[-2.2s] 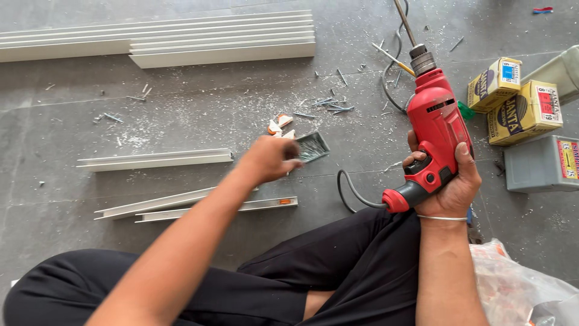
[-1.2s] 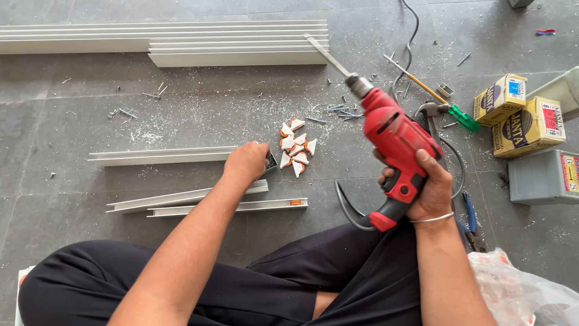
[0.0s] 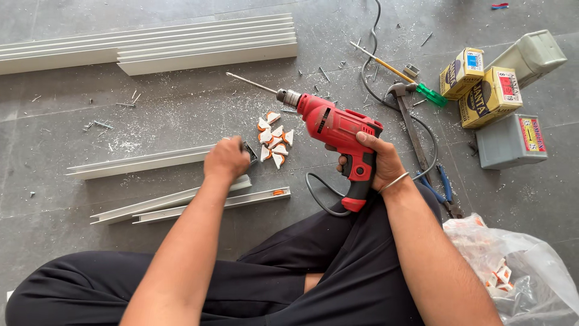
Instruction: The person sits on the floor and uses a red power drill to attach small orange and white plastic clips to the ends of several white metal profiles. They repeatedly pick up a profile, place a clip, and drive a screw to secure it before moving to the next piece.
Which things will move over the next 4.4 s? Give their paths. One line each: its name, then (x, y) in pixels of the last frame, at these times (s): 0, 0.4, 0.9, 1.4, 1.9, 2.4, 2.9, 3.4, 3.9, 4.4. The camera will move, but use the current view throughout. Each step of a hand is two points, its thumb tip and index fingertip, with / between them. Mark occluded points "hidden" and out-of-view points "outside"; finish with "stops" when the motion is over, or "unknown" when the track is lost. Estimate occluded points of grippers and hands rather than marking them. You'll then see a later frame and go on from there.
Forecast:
red power drill: (337, 127) (333, 131) (334, 133) (326, 137) (330, 138) (394, 112) (292, 151) (261, 158) (254, 163) (257, 164)
small metal screw: hidden (220, 123) (227, 151) (200, 106) (192, 107) hidden hidden hidden hidden hidden
left hand: (243, 151)/(242, 148) (217, 119)/(221, 116) (232, 133)/(231, 135) (194, 98)/(204, 103) (187, 102)/(194, 106) (259, 196)/(248, 166) (270, 204)/(267, 174) (268, 202)/(271, 189) stops
right hand: (362, 135)/(337, 128) (358, 137)/(334, 132) (356, 139)/(334, 133) (351, 141)/(328, 135) (355, 145)/(332, 139) (418, 132)/(392, 89) (312, 177)/(303, 128) (268, 185)/(260, 141) (265, 188)/(261, 150) (268, 187)/(264, 152)

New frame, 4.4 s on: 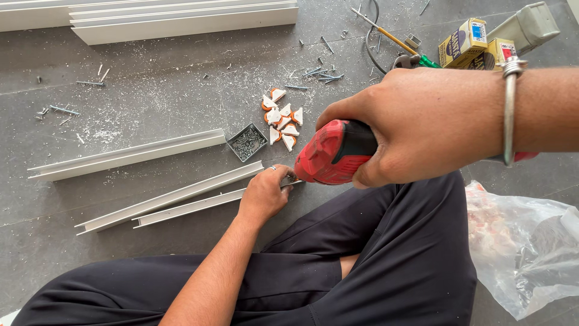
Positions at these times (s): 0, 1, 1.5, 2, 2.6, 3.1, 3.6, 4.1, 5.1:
red power drill: (333, 154) (310, 169) (316, 174) (320, 165) (331, 157) (371, 151) (377, 152) (404, 148) (388, 98)
left hand: (292, 189)/(290, 175) (296, 186)/(290, 174) (294, 185)/(291, 173) (296, 185)/(290, 172) (298, 183)/(292, 171) (282, 183)/(292, 170) (290, 190)/(297, 173) (293, 188)/(298, 171) (301, 179)/(296, 174)
right hand: (360, 181)/(332, 139) (338, 196)/(325, 156) (351, 198)/(326, 165) (350, 188)/(331, 154) (361, 185)/(326, 144) (403, 176)/(344, 127) (402, 172)/(355, 134) (392, 158)/(360, 119) (411, 104)/(385, 96)

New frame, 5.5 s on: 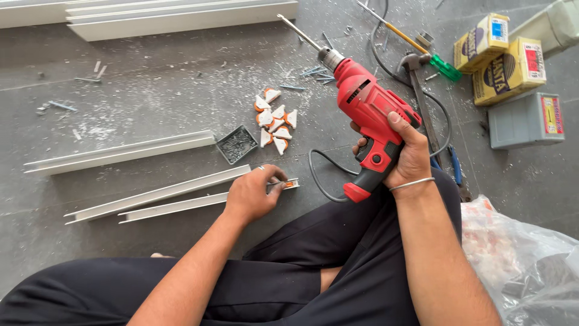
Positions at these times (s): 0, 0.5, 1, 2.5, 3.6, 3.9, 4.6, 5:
short white metal profile: (209, 201) (213, 204) (198, 219) (205, 217) (189, 220) (195, 220) (203, 220) (202, 221)
left hand: (284, 187)/(283, 178) (213, 201)/(214, 193) (190, 203)/(181, 208) (287, 170)/(288, 164) (304, 189)/(303, 190) (299, 200)/(305, 199) (286, 208)/(299, 200) (292, 206)/(297, 199)

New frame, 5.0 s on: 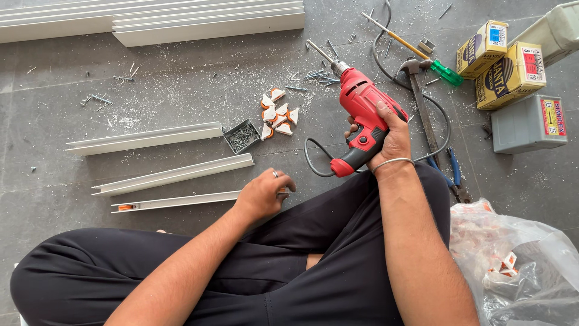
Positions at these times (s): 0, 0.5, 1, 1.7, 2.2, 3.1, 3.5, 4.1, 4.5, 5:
red power drill: (368, 105) (369, 105) (366, 103) (361, 102) (341, 104) (310, 132) (309, 134) (318, 137) (370, 103) (380, 103)
small metal screw: hidden hidden hidden hidden hidden (174, 117) (174, 121) (150, 114) (175, 44) (238, 146)
left hand: (286, 195)/(291, 189) (286, 201)/(286, 182) (272, 184)/(282, 173) (241, 129)/(243, 128) (244, 122)/(242, 119) (171, 117)/(173, 112) (170, 121)/(174, 116) (149, 119)/(150, 112) (264, 181)/(253, 154) (264, 183)/(261, 165)
right hand: (380, 102)/(366, 99) (381, 102)/(366, 98) (379, 101)/(364, 98) (375, 99)/(359, 98) (357, 106)/(341, 103) (332, 135)/(317, 131) (331, 136)/(316, 131) (346, 139)/(321, 134) (397, 119)/(372, 92) (338, 137)/(330, 84)

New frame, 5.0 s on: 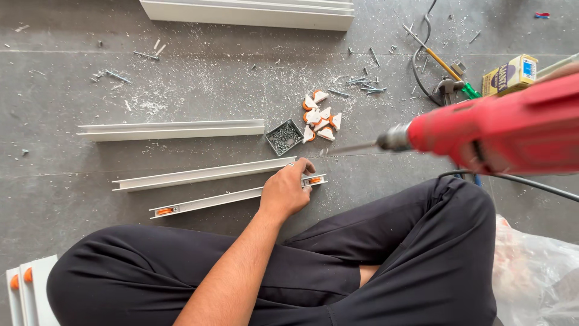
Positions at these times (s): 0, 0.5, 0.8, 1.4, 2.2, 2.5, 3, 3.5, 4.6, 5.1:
red power drill: (507, 134) (420, 159) (393, 161) (379, 166) (347, 175) (351, 177) (346, 183) (344, 183) (484, 120) (401, 138)
short white metal profile: (238, 197) (236, 197) (234, 198) (234, 200) (232, 199) (230, 199) (229, 200) (228, 201) (236, 201) (129, 140)
left hand: (310, 190)/(309, 171) (311, 190)/(313, 178) (309, 189)/(312, 179) (312, 191)/(314, 178) (312, 188)/(310, 174) (311, 189)/(310, 175) (314, 187)/(311, 173) (312, 188)/(311, 170) (292, 193)/(293, 182) (125, 146)/(118, 140)
right hand: (451, 161)/(434, 104) (445, 200)/(410, 128) (425, 196)/(393, 138) (408, 202)/(377, 146) (383, 202)/(351, 169) (389, 210)/(345, 162) (387, 212)/(346, 171) (383, 211)/(351, 175) (505, 162)/(487, 94) (415, 139)/(399, 128)

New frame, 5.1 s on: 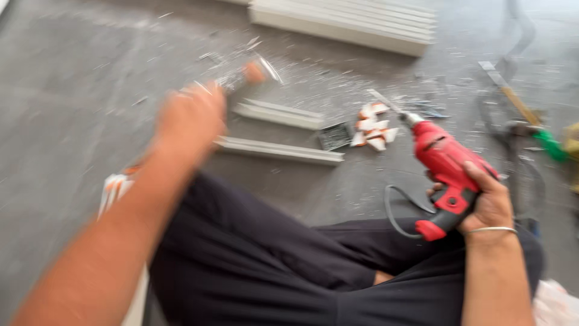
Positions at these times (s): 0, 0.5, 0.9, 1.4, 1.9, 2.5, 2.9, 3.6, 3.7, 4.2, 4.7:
red power drill: (450, 163) (440, 162) (445, 159) (440, 160) (439, 160) (440, 161) (454, 160) (478, 152) (484, 150) (553, 165) (539, 162)
short white metal profile: (222, 91) (91, 287) (89, 283) (85, 267) (85, 267) (85, 267) (85, 267) hidden hidden hidden hidden
short white metal profile: (276, 151) (276, 151) (276, 151) (276, 151) (276, 151) (276, 151) (267, 151) (311, 179) stops
short white metal profile: hidden (127, 281) (127, 281) (134, 281) (126, 281) (120, 262) (120, 262) hidden hidden hidden hidden
orange and white plastic clip: hidden hidden hidden hidden hidden hidden hidden hidden hidden (415, 181) (400, 188)
left hand: (210, 108)/(206, 102) (124, 225)/(115, 220) (118, 231)/(112, 228) (151, 260)/(140, 264) (153, 261)/(138, 263) (118, 189)/(103, 197) (270, 153)/(273, 144) (370, 133)/(379, 123) (370, 132)/(376, 126) (413, 188)/(421, 175) (404, 193)/(408, 186)
right hand: (464, 165)/(451, 154) (458, 167)/(441, 159) (466, 168)/(443, 157) (462, 169)/(438, 158) (462, 167)/(441, 160) (462, 168)/(442, 158) (473, 167)/(455, 151) (502, 160)/(475, 148) (508, 160)/(480, 149) (577, 179)/(548, 161) (563, 172)/(534, 156)

